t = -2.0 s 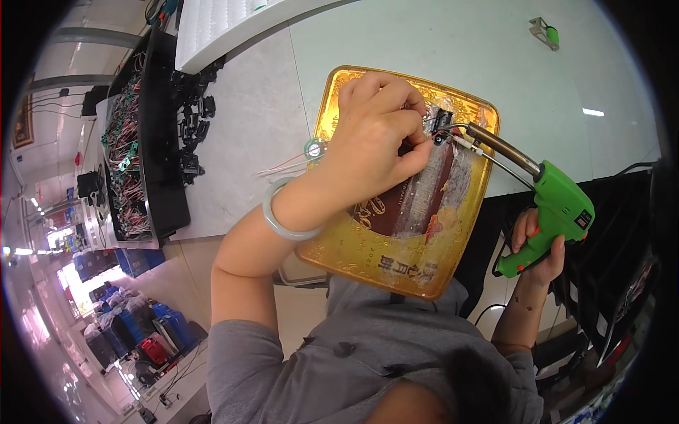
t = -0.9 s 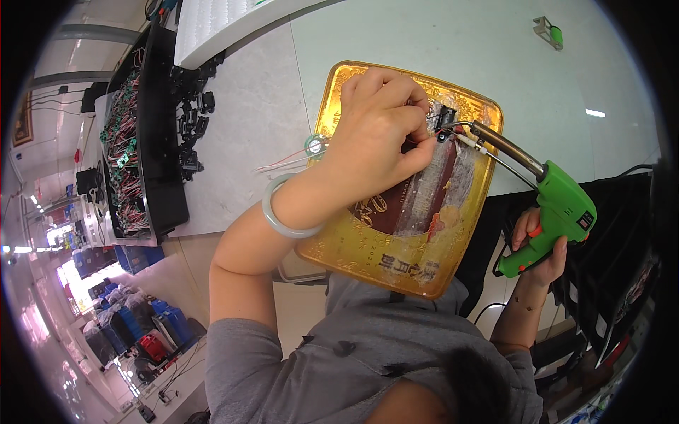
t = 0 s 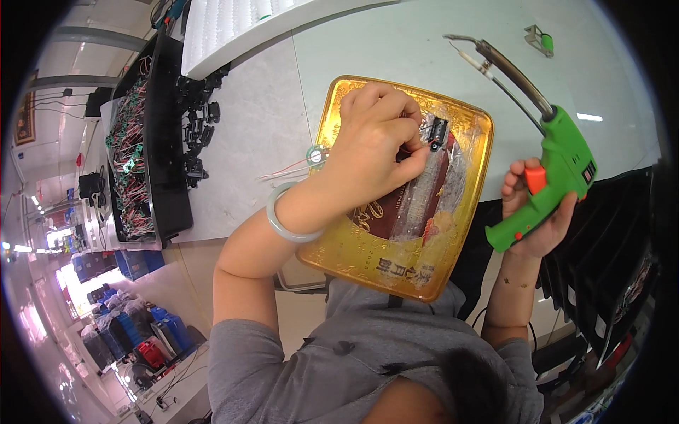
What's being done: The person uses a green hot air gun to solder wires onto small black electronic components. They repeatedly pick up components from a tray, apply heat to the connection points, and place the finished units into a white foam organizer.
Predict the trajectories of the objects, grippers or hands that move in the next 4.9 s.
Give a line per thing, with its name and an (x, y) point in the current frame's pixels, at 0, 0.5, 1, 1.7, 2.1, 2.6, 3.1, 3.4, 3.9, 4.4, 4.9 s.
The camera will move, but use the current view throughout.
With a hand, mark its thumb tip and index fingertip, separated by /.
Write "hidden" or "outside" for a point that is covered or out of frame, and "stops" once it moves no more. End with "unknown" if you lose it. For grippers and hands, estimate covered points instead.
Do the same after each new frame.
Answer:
green soldering gun: (564, 159) (548, 129) (548, 124) (544, 124) (541, 128) (559, 126) (543, 55) (531, 57) (535, 64) stops
gold tin lid: (397, 188) (397, 188) (395, 188) (390, 188) (388, 188) (392, 185) (395, 187) (400, 179) (367, 103) (367, 97) (377, 146)
green circuit board with wires: (404, 151) (403, 151) (379, 119) (248, 85) (90, 194) hidden hidden hidden hidden hidden hidden
black plastic component: (437, 132) (437, 132) (437, 131) (295, 57) (112, 186) hidden hidden hidden hidden hidden hidden
left hand: (416, 151)/(408, 150) (417, 151)/(407, 150) (394, 127)/(380, 109) (221, 90)/(226, 83) (84, 199)/(87, 191) (128, 221)/(117, 215) (321, 254)/(292, 204) (359, 236)/(340, 180) (296, 95)/(287, 65) (248, 98)/(237, 78) (307, 62)/(314, 46)
right hand: (579, 195)/(530, 157) (567, 162)/(521, 133) (561, 152)/(518, 125) (558, 147)/(520, 120) (554, 149)/(517, 122) (554, 152)/(515, 118) (551, 95)/(557, 57) (543, 96)/(548, 57) (545, 145)/(558, 115) (441, 130)/(442, 48) (449, 223)/(457, 132)

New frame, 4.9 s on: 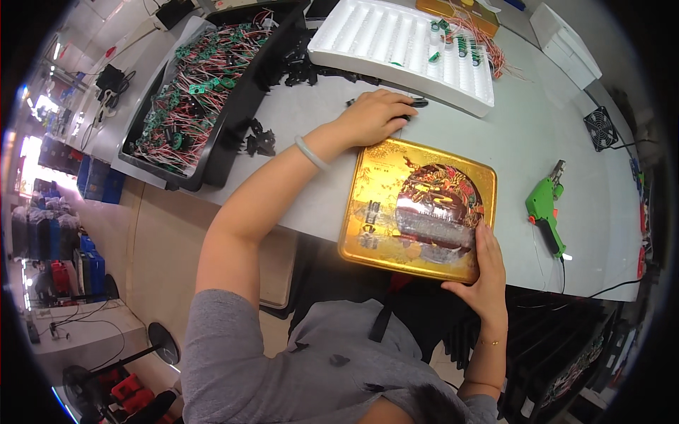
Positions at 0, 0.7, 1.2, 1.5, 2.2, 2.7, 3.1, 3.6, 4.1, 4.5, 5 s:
black plastic component: hidden (382, 127) (381, 195) (373, 218) (368, 228) stops
black plastic component: hidden (431, 104) (439, 198) (426, 217) (394, 233) stops
black plastic component: hidden hidden hidden hidden hidden (386, 121) (399, 120) (405, 126) (394, 178) stops
black plastic component: hidden hidden hidden hidden hidden hidden (448, 142) (441, 194) (450, 188) (458, 194) (455, 192)
left hand: (402, 121)/(412, 113) (377, 134)/(374, 125) (378, 201)/(383, 187) (366, 224)/(367, 208) (361, 237)/(364, 219) (376, 165)/(373, 153) (400, 131)/(400, 120) (400, 135)/(408, 128) (383, 178)/(392, 171) (390, 190)/(397, 176) (393, 188)/(395, 176)
right hand: (446, 285)/(482, 225) (431, 109)/(429, 101) (445, 200)/(443, 183) (439, 224)/(439, 207) (403, 244)/(402, 227) (436, 161)/(443, 147) (444, 146)/(446, 133) (446, 193)/(443, 184) (453, 191)/(452, 189) (465, 185)/(462, 182) (465, 185)/(462, 181)

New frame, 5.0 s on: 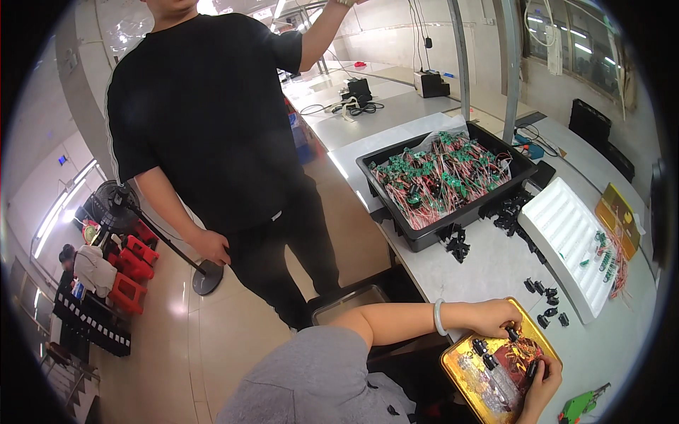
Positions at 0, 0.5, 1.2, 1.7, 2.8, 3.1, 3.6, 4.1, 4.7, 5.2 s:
gold tin lid: (501, 367) (501, 367) (501, 366) (507, 367) (523, 367) stops
black plastic component: (511, 333) (509, 331) (514, 344) (499, 374) (517, 372) stops
black plastic component: (533, 368) (533, 365) (526, 368) (517, 387) (526, 384) stops
black plastic component: hidden (529, 283) (529, 283) (529, 283) (529, 283) (528, 283) (525, 282) (521, 406) (534, 396) (534, 396)
black plastic component: (542, 321) (542, 321) (542, 321) (542, 321) (542, 321) (542, 318) (543, 375) (548, 403) outside (531, 413)
left hand: (505, 336)/(512, 329) (503, 334)/(511, 327) (502, 348)/(512, 339) (489, 373)/(501, 368) (522, 289)/(533, 282) (521, 281)/(528, 279) (523, 287)/(528, 282) (513, 403)/(532, 402) (486, 334)/(506, 320) (538, 283)/(544, 275)
right hand: (543, 365)/(543, 362) (528, 372)/(538, 359) (527, 376)/(533, 366) (516, 395)/(523, 386) unknown

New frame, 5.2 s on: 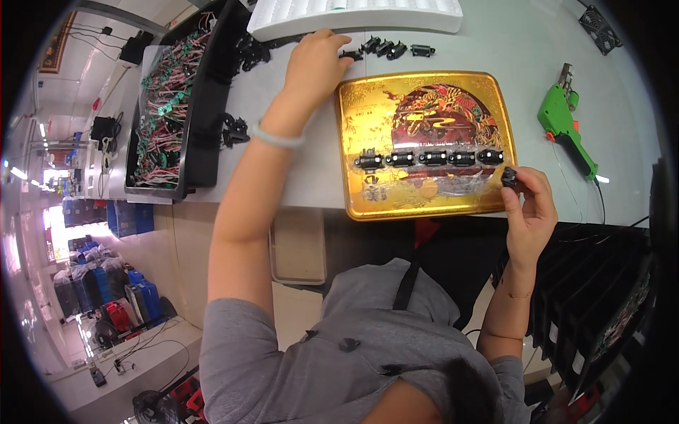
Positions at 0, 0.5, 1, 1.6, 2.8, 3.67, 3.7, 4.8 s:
black plastic component: (510, 178) (417, 192) (406, 194) (421, 189) stops
black plastic component: (350, 55) (382, 195) (383, 194) (389, 190) stops
black plastic component: (370, 45) (370, 45) (370, 45) hidden (451, 190) stops
black plastic component: (422, 50) (422, 50) (422, 50) (419, 48) (471, 191) (480, 186) stops
black plastic component: hidden hidden hidden hidden (388, 48) (385, 41) (386, 40) (496, 188)
left hand: (346, 57)/(344, 44) (373, 202)/(376, 186) (373, 206)/(377, 191) (402, 39)/(397, 38) (443, 201)/(452, 173) (383, 43)/(380, 34) (382, 43)/(379, 33) (346, 190)/(336, 159)
right hand: (501, 189)/(510, 171) (434, 203)/(430, 185) (426, 204)/(419, 187) (423, 48)/(414, 36) (478, 199)/(481, 184) (532, 217)/(537, 199) (532, 218)/(538, 200) (501, 199)/(504, 181)

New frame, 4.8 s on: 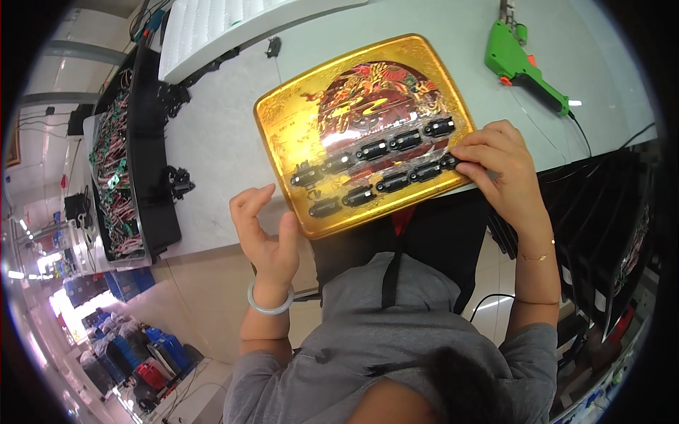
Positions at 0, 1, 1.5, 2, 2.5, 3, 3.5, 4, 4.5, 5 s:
green soldering gun: (507, 54) (507, 54) (513, 49) (629, 157) (638, 185) (629, 245) (563, 222) (556, 256) (502, 246) (534, 217)
gold tin lid: (364, 135) (368, 131) (381, 119) (375, 126) stops
green circuit board with wires: hidden outside outside outside hidden (217, 203) (386, 304) (412, 310) (407, 307) (279, 246)
left hand: (290, 214)/(269, 187) (300, 200)/(283, 171) (306, 175)/(289, 144) outside unknown
right hand: (463, 169)/(460, 149) (580, 151)/(608, 164) (532, 90)/(527, 43) (578, 159)/(607, 122) (591, 191)/(604, 139) (556, 254)/(573, 156) (467, 253)/(499, 165) (446, 302)/(491, 188) (411, 284)/(423, 239) (454, 239)/(481, 181)

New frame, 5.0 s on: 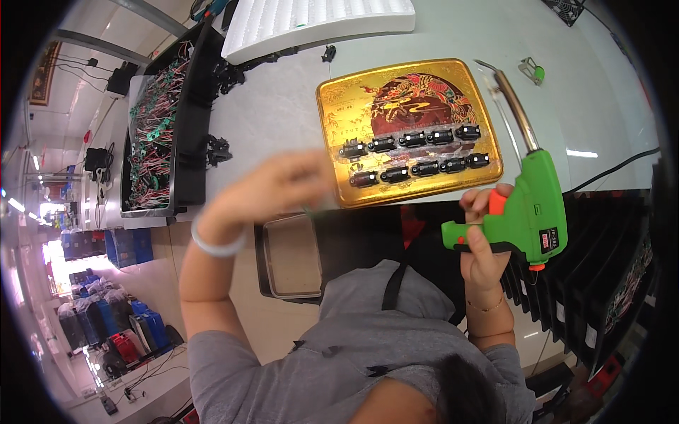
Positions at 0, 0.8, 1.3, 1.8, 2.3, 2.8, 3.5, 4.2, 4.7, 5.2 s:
green soldering gun: (535, 208) (570, 98) (555, 142) (572, 157) (552, 246) (542, 251) (541, 247) (541, 248) (548, 247) (549, 247)
gold tin lid: (410, 134) (415, 111) (418, 108) (425, 120) stops
green circuit board with wires: (316, 204) (345, 138) (343, 82) (363, 128) (418, 166) stops
left hand: (333, 187)/(326, 191) (363, 142)/(359, 133) (363, 93)/(362, 91) (373, 134)/(370, 133) (436, 170)/(430, 165) (435, 173)/(429, 169) (433, 174)/(429, 169) (433, 172)/(429, 169) (432, 173)/(428, 169) (436, 177)/(434, 170)
right hand: (466, 230)/(493, 184) (547, 127)/(536, 89) (519, 175)/(519, 125) (558, 198)/(537, 146) (542, 278)/(519, 239) (542, 283)/(515, 254) (539, 278)/(515, 248) (545, 280)/(513, 253) (552, 283)/(522, 241) (553, 284)/(529, 239)

